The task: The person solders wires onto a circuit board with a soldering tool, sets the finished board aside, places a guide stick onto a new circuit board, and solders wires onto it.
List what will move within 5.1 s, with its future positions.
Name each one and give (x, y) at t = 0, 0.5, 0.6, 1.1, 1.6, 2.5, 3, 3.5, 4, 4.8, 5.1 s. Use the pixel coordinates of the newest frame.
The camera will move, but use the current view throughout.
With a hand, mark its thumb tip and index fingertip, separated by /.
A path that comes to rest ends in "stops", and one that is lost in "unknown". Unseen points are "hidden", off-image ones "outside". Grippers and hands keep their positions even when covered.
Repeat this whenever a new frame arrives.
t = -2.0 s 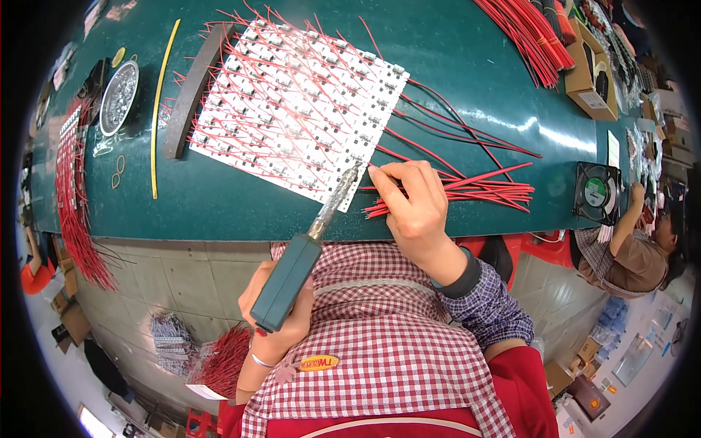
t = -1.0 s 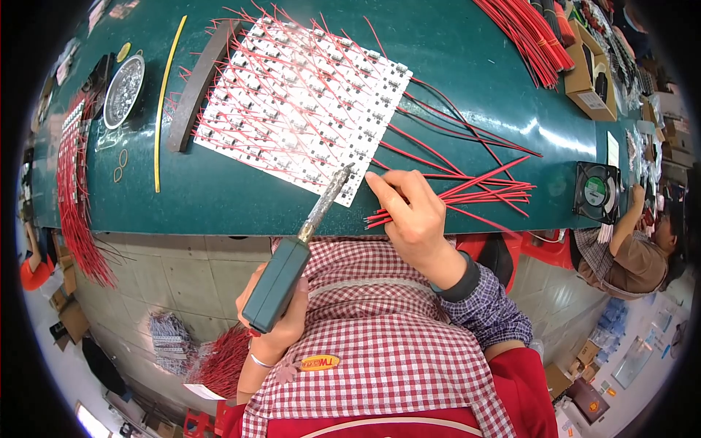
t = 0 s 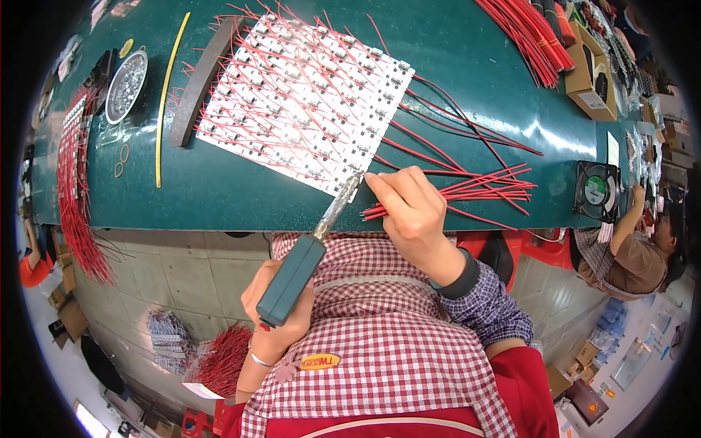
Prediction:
teal soldering gun: (299, 265) (300, 267) (301, 267) (279, 282) (271, 283) (273, 284) (281, 282) (294, 279) stops
small bunch of red wires: (457, 192) (456, 192) (456, 193) (455, 192) (455, 201) (453, 211) (451, 212) (451, 212) (450, 212) (449, 212) (458, 213)
left hand: (303, 284)/(299, 274) (304, 287)/(299, 274) (305, 285)/(299, 275) (296, 290)/(289, 277) (293, 290)/(283, 276) (294, 293)/(285, 279) (297, 295)/(288, 280) (301, 292)/(297, 280) (297, 297)/(293, 284) stops
right hand: (381, 195)/(374, 176) (380, 195)/(374, 177) (380, 194)/(374, 176) (392, 197)/(372, 174) (373, 211)/(369, 185) (390, 214)/(366, 189) (391, 211)/(369, 186) unknown

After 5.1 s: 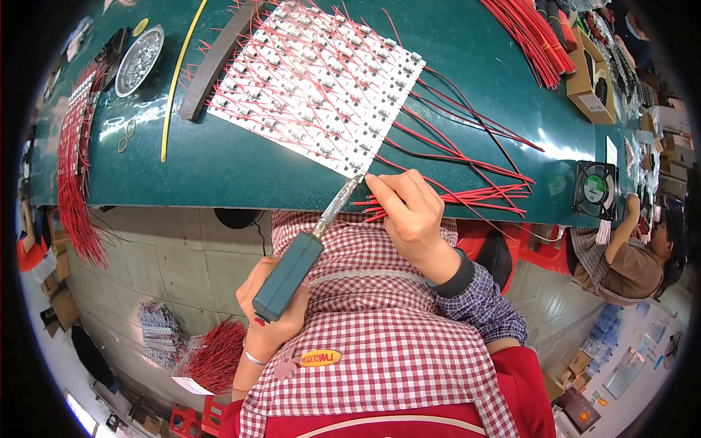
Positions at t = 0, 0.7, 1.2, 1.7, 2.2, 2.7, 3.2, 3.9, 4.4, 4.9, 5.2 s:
teal soldering gun: (296, 261) (113, 213) (111, 129) (97, 134) stops
yellow guide stick: (175, 74) (175, 74) (175, 74) (175, 74) (148, 96) (284, 234) (298, 185) (340, 101) (355, 82) (362, 86) (368, 91)
small bunch of red wires: (465, 198) (493, 197) (577, 108) (519, 74) stops
left hand: (298, 283)/(294, 274) (136, 219)/(135, 204) (99, 126)/(105, 126) (140, 134)/(132, 128) (143, 177)/(147, 182) (254, 305)/(261, 315) (263, 266)/(264, 271) (290, 189)/(289, 183) (301, 169)/(304, 164) (314, 172)/(312, 169) (322, 183)/(320, 172)

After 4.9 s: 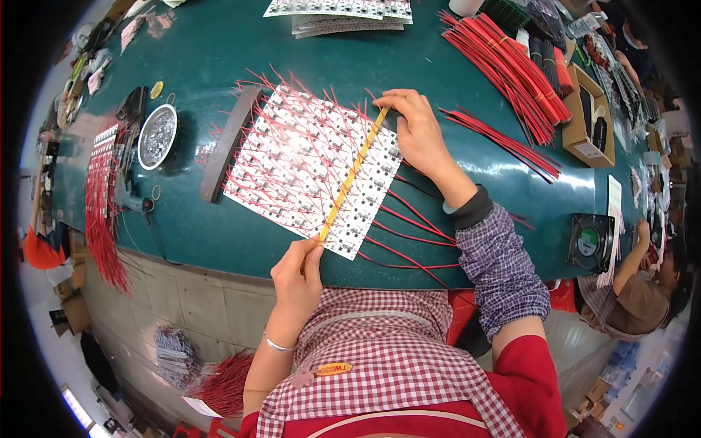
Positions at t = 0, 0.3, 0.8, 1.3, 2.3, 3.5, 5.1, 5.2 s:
teal soldering gun: (125, 192) (125, 192) (125, 192) (125, 192) (125, 192) (125, 192) (94, 271) (95, 257)
yellow guide stick: (354, 172) (360, 176) (367, 185) (371, 181) (298, 119) (294, 125) stops
small bunch of red wires: (505, 140) (505, 140) (505, 140) (505, 140) (505, 140) (506, 138) (463, 158) (463, 155)
left hand: (316, 246)/(314, 242) (324, 255)/(321, 245) (329, 271)/(338, 242) (325, 276)/(337, 242) (280, 196)/(282, 171) (288, 215)/(283, 181) (106, 254)/(102, 253) (111, 253)/(103, 237)
right hand: (405, 118)/(382, 102) (404, 113)/(389, 110) (422, 126)/(393, 121) (364, 207)/(335, 185) (400, 214)/(390, 195) (482, 146)/(487, 122) (408, 158)/(397, 142) (407, 159)/(397, 140)

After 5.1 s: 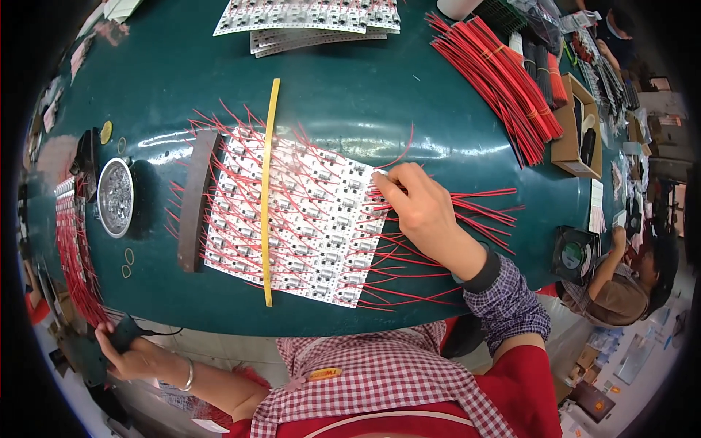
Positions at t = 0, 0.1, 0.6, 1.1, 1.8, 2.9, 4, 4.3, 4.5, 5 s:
teal soldering gun: (93, 348) (94, 350) (297, 261) (302, 253) (314, 252) (314, 250) (329, 257) (325, 259) (298, 272) (295, 274)
small bunch of red wires: (458, 206) (458, 204) (456, 200) (454, 196) (454, 192) (452, 193) (448, 195) (448, 196) (449, 197) (447, 205)
left hand: (98, 330)/(94, 326) (109, 344)/(94, 325) (313, 291)/(295, 266) (314, 283)/(301, 257) (318, 283)/(310, 268) (314, 283)/(310, 272) (327, 299)/(319, 277) (324, 300)/(317, 281) (314, 297)/(304, 278) (311, 298)/(300, 278)
right hand: (394, 195)/(382, 179) (394, 196)/(382, 179) (389, 196)/(381, 178) (394, 194)/(378, 174) (387, 196)/(379, 178) (388, 195)/(378, 177) (384, 196)/(376, 180) (385, 197)/(376, 179) (386, 198)/(376, 180) (400, 203)/(372, 169)

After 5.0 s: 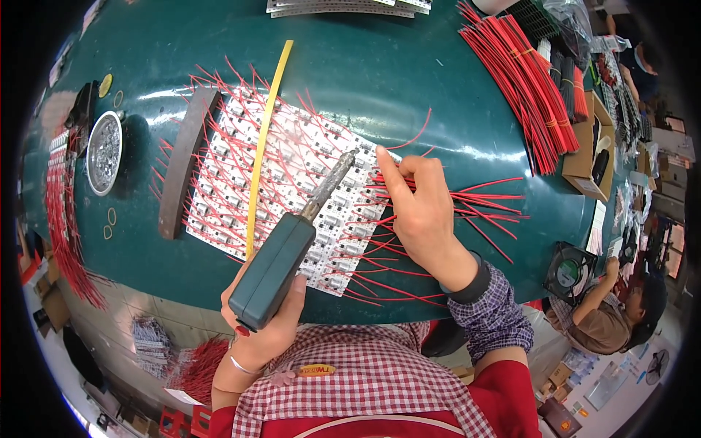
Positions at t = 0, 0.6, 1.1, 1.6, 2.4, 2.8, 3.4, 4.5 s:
teal soldering gun: (280, 254) (288, 255) (293, 254) (301, 253) (298, 262) (314, 266) (290, 277) (293, 275)
small bunch of red wires: (458, 200) (456, 206) (458, 207) (456, 206) (453, 207) (451, 207) (450, 208) (450, 220)
left hand: (296, 281)/(286, 258) (298, 283)/(290, 262) (301, 283)/(293, 261) (303, 282)/(295, 267) (300, 290)/(297, 276) (311, 302)/(303, 280) (299, 303)/(298, 290) (299, 302)/(293, 286)
right hand: (404, 190)/(380, 149) (389, 194)/(378, 172) (396, 200)/(378, 177) (384, 199)/(378, 179) (393, 198)/(376, 176) (389, 200)/(373, 175) (380, 200)/(376, 179) (385, 213)/(370, 193)

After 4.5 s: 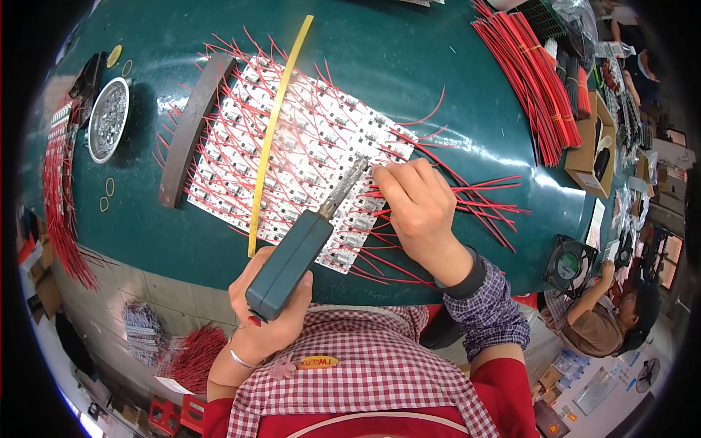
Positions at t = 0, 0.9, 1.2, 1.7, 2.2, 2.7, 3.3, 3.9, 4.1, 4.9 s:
teal soldering gun: (298, 250) (301, 249) (305, 253) (323, 260) (291, 265) (284, 261) (288, 263) (299, 264) (299, 265) (302, 272)
small bunch of red wires: (460, 199) (456, 200) (455, 201) (454, 200) (458, 199) (452, 205) (453, 217) (448, 217) stops
left hand: (303, 279)/(298, 261) (302, 281)/(298, 266) (304, 283)/(298, 266) (313, 281)/(306, 275) (301, 291)/(297, 276) (298, 286)/(289, 267) (298, 290)/(290, 272) (300, 292)/(294, 281) (300, 293)/(294, 281) (301, 300)/(294, 285)

